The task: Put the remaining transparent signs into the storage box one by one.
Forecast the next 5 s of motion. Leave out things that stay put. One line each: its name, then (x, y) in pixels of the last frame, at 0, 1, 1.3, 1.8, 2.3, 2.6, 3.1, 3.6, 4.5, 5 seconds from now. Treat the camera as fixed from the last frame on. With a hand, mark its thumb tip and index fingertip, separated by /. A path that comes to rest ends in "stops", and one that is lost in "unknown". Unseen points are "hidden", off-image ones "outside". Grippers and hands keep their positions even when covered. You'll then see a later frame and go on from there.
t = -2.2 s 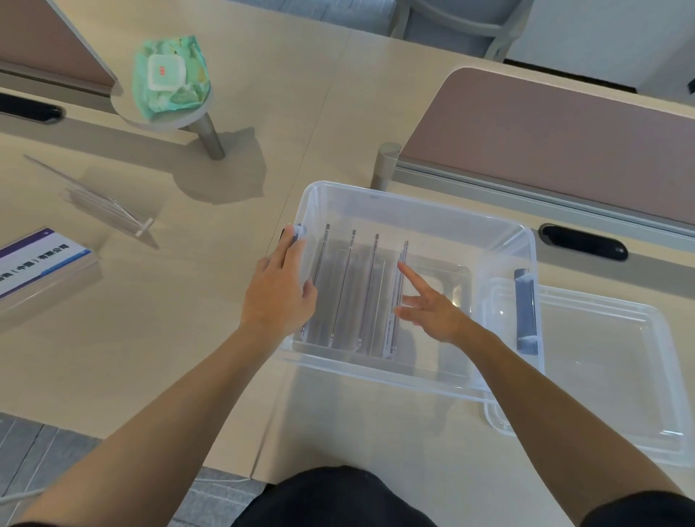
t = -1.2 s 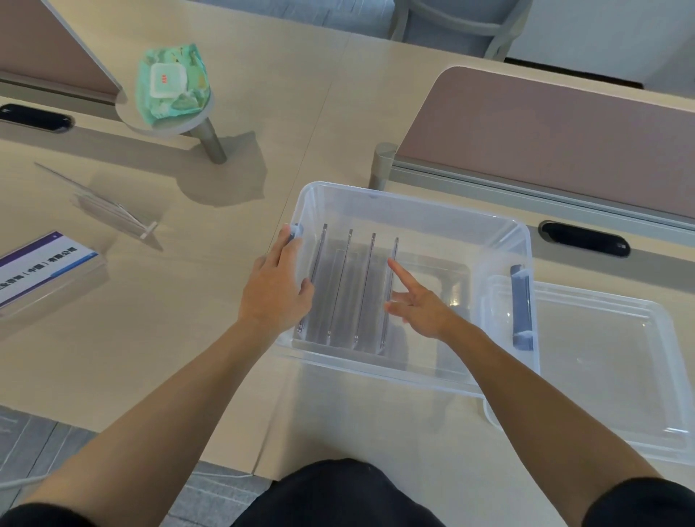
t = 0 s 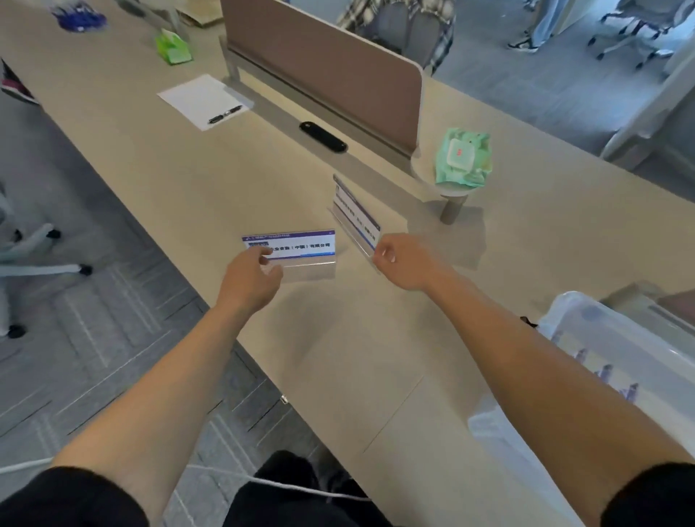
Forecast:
transparent sign with purple and white card: (291, 249) (307, 253) (337, 236) (470, 276) outside outside outside outside (675, 485) (677, 494)
left hand: (278, 264)/(271, 251) (268, 239)/(275, 239) (294, 225)/(303, 225) (424, 280)/(418, 284) (590, 506)/(670, 425) outside outside (555, 401)/(557, 338) (540, 380)/(549, 334) (530, 379)/(546, 334)
right hand: (374, 255)/(377, 260) (312, 234)/(316, 236) (340, 224)/(350, 218) (513, 235)/(539, 248) outside outside outside outside (678, 446)/(690, 416) (667, 513)/(688, 452)

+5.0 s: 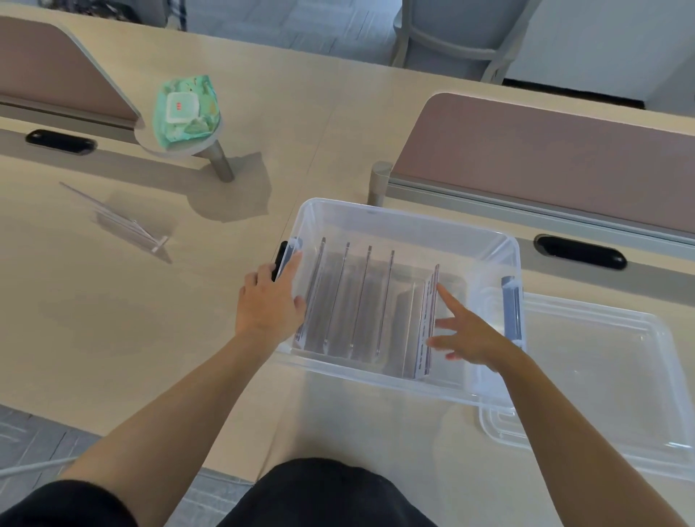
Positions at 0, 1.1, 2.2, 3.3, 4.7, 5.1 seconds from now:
transparent sign with purple and white card: (428, 323) (410, 310) stops
transparent sign with purple and white card: (117, 218) (117, 218) (117, 218) (121, 218) (406, 245) (408, 286)
left hand: (296, 295)/(293, 250) (295, 294)/(294, 252) (155, 262)/(159, 259) (75, 191)/(58, 185) (386, 327)/(390, 287) (372, 409)/(379, 317)
right hand: (425, 341)/(435, 286) (402, 323)/(408, 274) (225, 245)/(227, 246) (124, 217)/(134, 222) (428, 183)/(444, 151) (403, 217)/(405, 210)

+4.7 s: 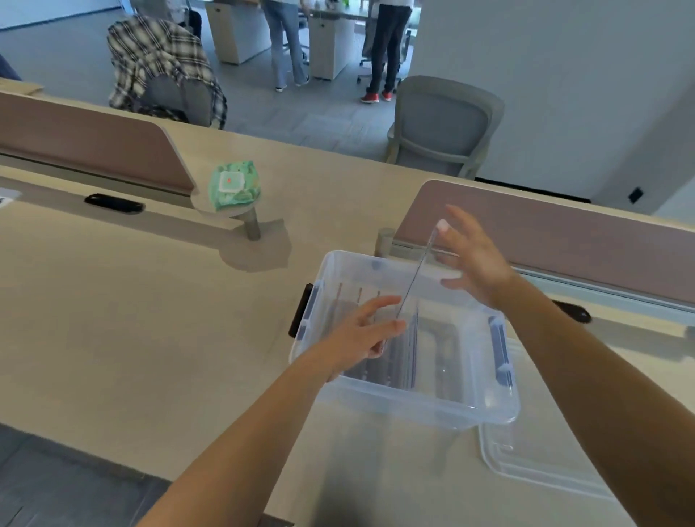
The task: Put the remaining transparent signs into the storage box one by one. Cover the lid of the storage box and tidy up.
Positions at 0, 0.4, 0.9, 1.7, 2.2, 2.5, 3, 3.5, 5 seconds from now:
transparent sign with purple and white card: (416, 274) (416, 305) (448, 309) (441, 342) (438, 356) (439, 353) (437, 352) (434, 351) (438, 344)
left hand: (407, 323)/(407, 300) (399, 384)/(400, 323) (417, 388)/(411, 310) (338, 319)/(322, 280) (336, 320)/(321, 282) (335, 320)/(321, 283) (329, 323)/(320, 285) (327, 322)/(320, 285) (591, 387)/(588, 368)
right hand: (433, 224)/(440, 210) (416, 248)/(416, 246) (449, 264)/(458, 239) (431, 309)/(435, 293) (429, 321)/(438, 301) (436, 347)/(440, 317) (430, 357)/(436, 320) (428, 358)/(434, 317) (657, 427)/(654, 417)

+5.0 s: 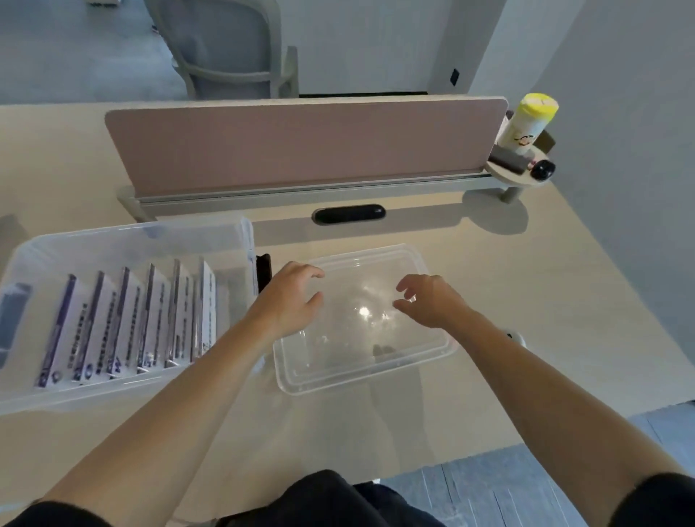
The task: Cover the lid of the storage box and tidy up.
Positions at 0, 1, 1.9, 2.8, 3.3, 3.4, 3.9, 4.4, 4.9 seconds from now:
clear plastic storage box lid: (361, 318) (360, 318) (380, 241) (331, 238) (114, 260) (80, 276) (65, 250) (107, 298) (120, 305)
left hand: (318, 293)/(322, 274) (337, 305)/(316, 251) (348, 230)/(325, 191) (285, 299)/(217, 286) (60, 344)/(18, 337) (17, 356)/outside (3, 332)/outside (43, 380)/(2, 370) (55, 403)/(29, 386)
right hand: (392, 302)/(397, 292) (389, 291)/(372, 242) (414, 223)/(426, 185) (475, 201)/(454, 216) (278, 242)/(247, 246) (240, 258)/(208, 263) (219, 263)/(186, 263) (188, 333)/(205, 323) (199, 371)/(211, 345)

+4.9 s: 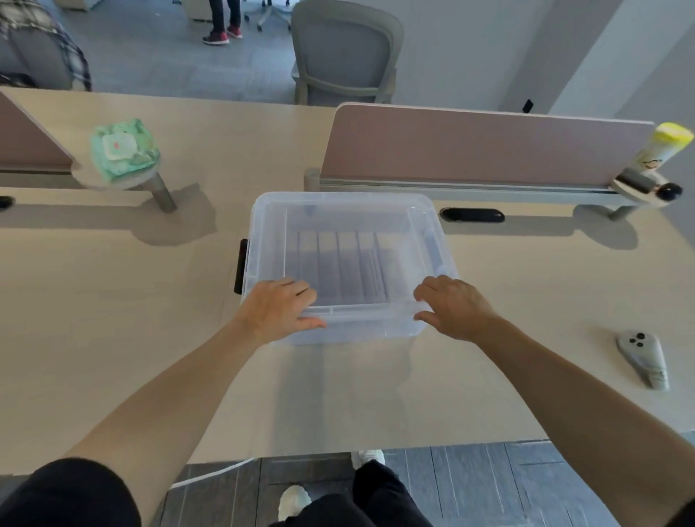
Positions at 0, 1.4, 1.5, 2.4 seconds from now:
left hand: (324, 318)/(296, 305) (347, 249)/(334, 220) (348, 247)/(335, 219) (268, 219)/(246, 239)
right hand: (416, 314)/(420, 296) (367, 252)/(364, 225) (367, 250)/(365, 223) (422, 212)/(434, 231)

